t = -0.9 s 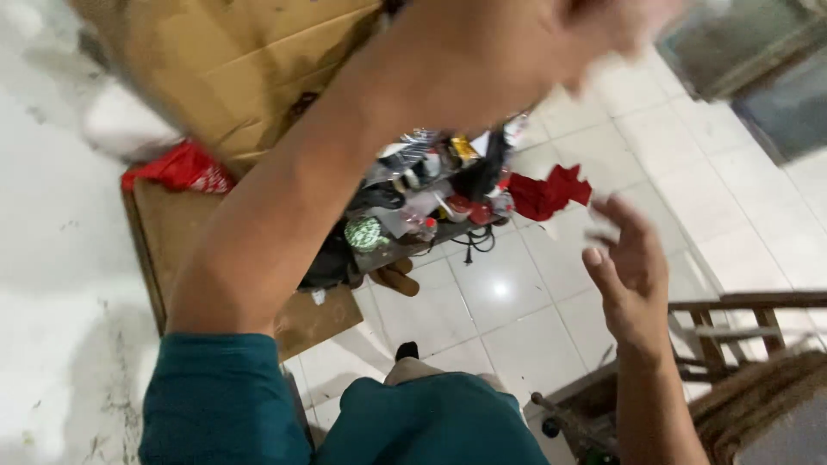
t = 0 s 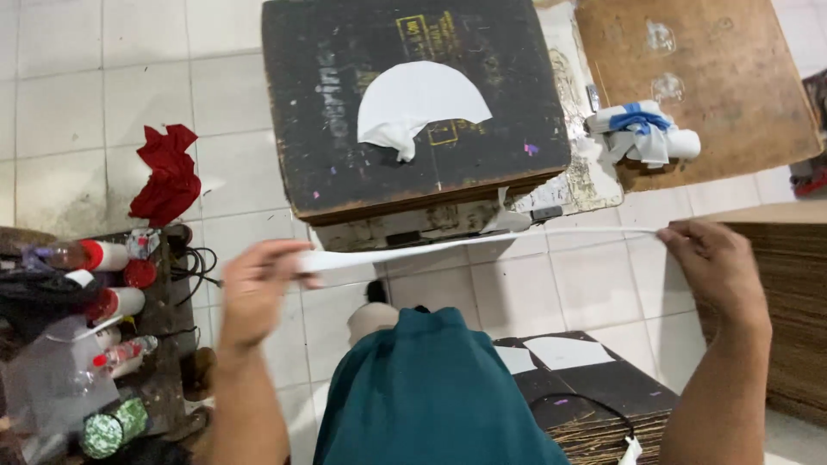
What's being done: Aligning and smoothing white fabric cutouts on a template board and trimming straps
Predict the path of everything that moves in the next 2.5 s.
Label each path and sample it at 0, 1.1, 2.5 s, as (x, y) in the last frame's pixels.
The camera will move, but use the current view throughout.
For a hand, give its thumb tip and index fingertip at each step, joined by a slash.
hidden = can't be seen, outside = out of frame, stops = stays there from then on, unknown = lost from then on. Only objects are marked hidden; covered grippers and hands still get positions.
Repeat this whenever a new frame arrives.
long white fabric strap: (478, 240) (633, 81) (551, 102)
small crumpled white fabric scrap: (401, 139) (441, 104) (483, 111)
left hand: (294, 260)/(306, 249) (430, 91)/(439, 93) (480, 113)/(475, 132)
right hand: (654, 239)/(656, 236) outside (492, 118)/(487, 112)

